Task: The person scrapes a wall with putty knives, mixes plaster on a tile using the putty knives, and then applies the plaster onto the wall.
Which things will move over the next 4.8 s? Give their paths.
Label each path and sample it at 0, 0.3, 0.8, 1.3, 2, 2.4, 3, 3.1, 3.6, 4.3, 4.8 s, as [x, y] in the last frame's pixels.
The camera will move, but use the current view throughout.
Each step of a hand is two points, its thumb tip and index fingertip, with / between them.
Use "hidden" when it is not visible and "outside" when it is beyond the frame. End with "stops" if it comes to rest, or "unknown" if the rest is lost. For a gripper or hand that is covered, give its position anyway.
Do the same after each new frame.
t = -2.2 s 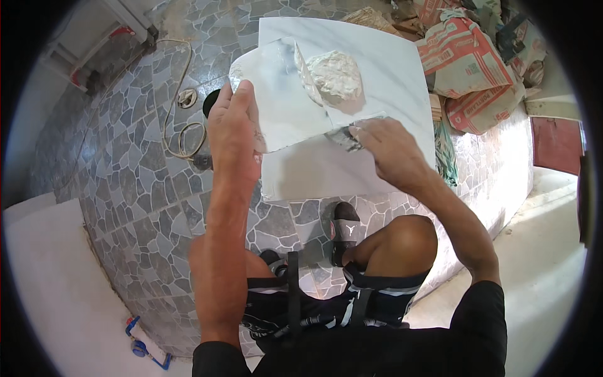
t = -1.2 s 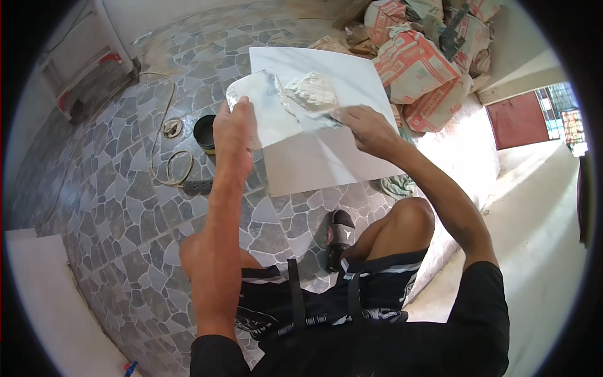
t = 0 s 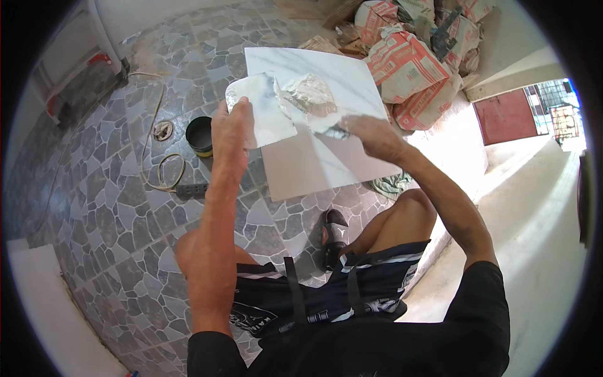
steel putty knife with black grip: [330, 126] [334, 122] [334, 118] [336, 107] [331, 120] [339, 107] [335, 107] [327, 118] [320, 107] [327, 121] [316, 116]
left hand: [244, 99]/[248, 96] [245, 97]/[246, 95] [257, 95]/[260, 91] [250, 96]/[252, 93] [252, 95]/[256, 93] [246, 98]/[249, 94] [249, 95]/[253, 93] [246, 97]/[249, 94] stops
right hand: [352, 133]/[340, 123] [357, 131]/[346, 122] [355, 123]/[351, 123] [352, 122]/[351, 121] [348, 124]/[347, 125] [354, 118]/[353, 116] [346, 121]/[346, 121] [340, 121]/[342, 121] [332, 125]/[335, 123] [331, 127]/[332, 124] [324, 126]/[325, 120]

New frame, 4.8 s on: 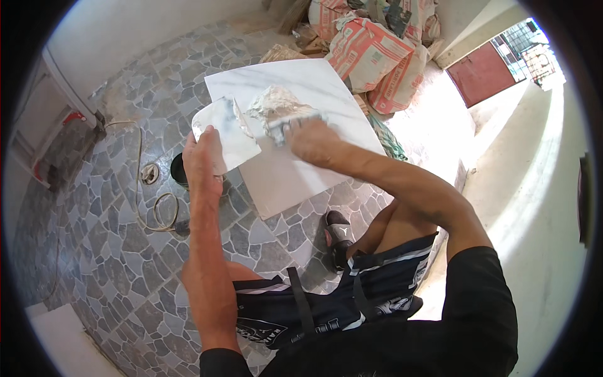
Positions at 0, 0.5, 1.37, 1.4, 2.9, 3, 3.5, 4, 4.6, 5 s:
wide putty knife coated in white plaster: [226, 135] [228, 133] [231, 134] [231, 133] [269, 140] [278, 140] [276, 142] [253, 136] [245, 137] [241, 134]
steel putty knife with black grip: [286, 126] [280, 116] [296, 123] [295, 125] [330, 109] [333, 105] [305, 131] [361, 111] [328, 134] [309, 133]
left hand: [210, 127]/[212, 121] [210, 124]/[213, 120] [214, 123]/[218, 119] [213, 123]/[218, 119] [251, 131]/[255, 128] [259, 132]/[265, 129] [256, 133]/[266, 127] [231, 128]/[239, 118] [224, 128]/[230, 117] [218, 127]/[223, 120]
right hand: [296, 135]/[296, 127] [299, 125]/[301, 122] [310, 121]/[311, 121] [312, 121]/[314, 121] [346, 111]/[349, 117] [347, 113]/[345, 115] [340, 149]/[310, 130] [366, 103]/[363, 103] [328, 125]/[329, 127] [318, 124]/[313, 123]

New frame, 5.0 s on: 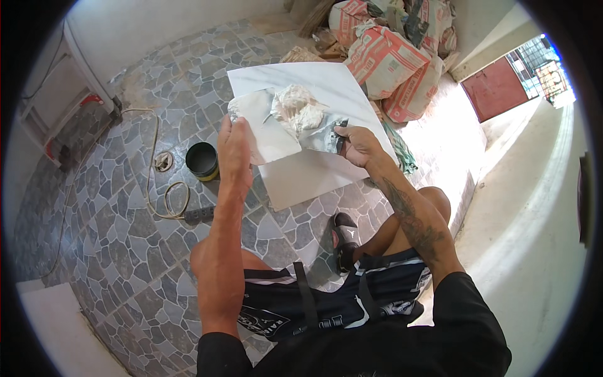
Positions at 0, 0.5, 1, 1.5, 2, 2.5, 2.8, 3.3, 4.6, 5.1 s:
wide putty knife coated in white plaster: [263, 127] [273, 130] [288, 137] [266, 130] [242, 125] [239, 124] [247, 126] [273, 131] [399, 83] hidden
steel putty knife with black grip: [326, 134] [340, 103] [311, 130] [352, 126] [324, 154] [305, 134] [320, 109] [316, 123] [415, 48] hidden
left hand: [241, 118]/[246, 112] [251, 125]/[258, 122] [265, 128]/[276, 128] [243, 121]/[252, 115] [218, 121]/[225, 112] [215, 122]/[223, 113] [222, 123]/[229, 117] [249, 124]/[260, 124] [362, 34]/[353, 45] unknown
right hand: [335, 125]/[331, 125] [352, 110]/[349, 100] [337, 155]/[319, 132] [367, 141]/[357, 129] [335, 146]/[332, 147] [315, 129]/[314, 129] [333, 113]/[330, 110] [330, 139]/[319, 117] [418, 25]/[399, 32] unknown

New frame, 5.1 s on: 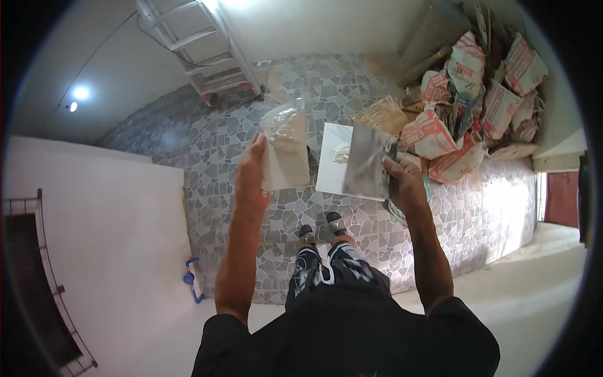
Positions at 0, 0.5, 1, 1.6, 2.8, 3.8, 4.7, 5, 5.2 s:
wide putty knife coated in white plaster: [285, 149] [245, 201] [190, 231] [196, 255] [183, 289] [180, 301] [126, 262] [120, 252] [121, 249]
steel putty knife with black grip: [368, 163] [255, 201] [252, 220] [189, 228] [213, 216] [184, 255] [106, 249] [101, 242] [104, 214]
left hand: [262, 138]/[275, 130] [213, 206]/[228, 187] [169, 241]/[178, 219] [176, 263]/[177, 243] [171, 301]/[169, 286] [171, 310]/[172, 298] [116, 265]/[121, 255] [111, 254]/[116, 245] [112, 251]/[118, 243]
right hand: [385, 163]/[373, 164] [275, 224]/[244, 197] [278, 222]/[249, 217] [186, 210]/[184, 218] [227, 224]/[224, 219] [185, 253]/[182, 248] [109, 238]/[103, 246] [103, 235]/[98, 239] [107, 217]/[107, 217]

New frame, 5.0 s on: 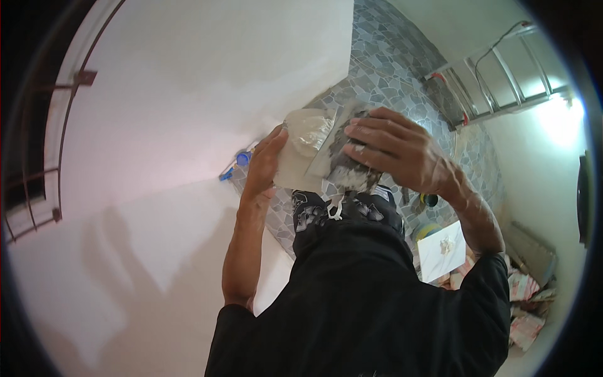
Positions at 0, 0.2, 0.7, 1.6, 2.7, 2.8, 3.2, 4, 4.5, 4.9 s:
wide putty knife coated in white plaster: [303, 149] [291, 132] [311, 100] [336, 113] [332, 105] [331, 103] [331, 100] [318, 95] stops
steel putty knife with black grip: [346, 149] [382, 112] [341, 139] [352, 118] [343, 106] [345, 101] [349, 94] [337, 98] [338, 97] [333, 97]
left hand: [283, 131]/[297, 123] [274, 116]/[286, 111] [295, 91]/[303, 89] [332, 108]/[333, 106] [325, 99]/[330, 97] [324, 96]/[329, 95] [323, 92]/[329, 92] [309, 89]/[315, 87] stops
right hand: [373, 157]/[355, 145] [388, 130]/[382, 124] [348, 140]/[340, 140] [355, 118]/[354, 120] [346, 101]/[341, 103] [346, 96]/[342, 98] [350, 88]/[348, 90] [341, 93]/[340, 93] [339, 93]/[339, 94] [335, 93]/[334, 94]

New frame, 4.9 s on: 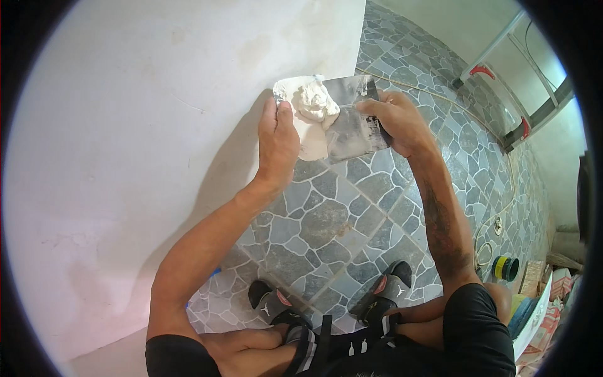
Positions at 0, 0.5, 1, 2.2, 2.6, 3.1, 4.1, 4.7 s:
wide putty knife coated in white plaster: [301, 118] [319, 123] [309, 132] [185, 232] [168, 243] [166, 244] [164, 239] [164, 239]
steel putty knife with black grip: [355, 119] [365, 114] [372, 106] [317, 143] [313, 127] [327, 140] [331, 141] [323, 129]
left hand: [285, 103]/[296, 101] [292, 106]/[307, 104] [286, 117]/[299, 113] [150, 220]/[160, 203] [143, 236]/[139, 216] [131, 230]/[136, 221] [129, 223]/[142, 219] [130, 223]/[148, 223]
right hand: [360, 105]/[356, 111] [369, 95]/[361, 102] [382, 91]/[369, 95] [320, 143]/[318, 148] [314, 128]/[315, 134] [331, 137]/[330, 145] [336, 140]/[334, 146] [327, 122]/[328, 131]

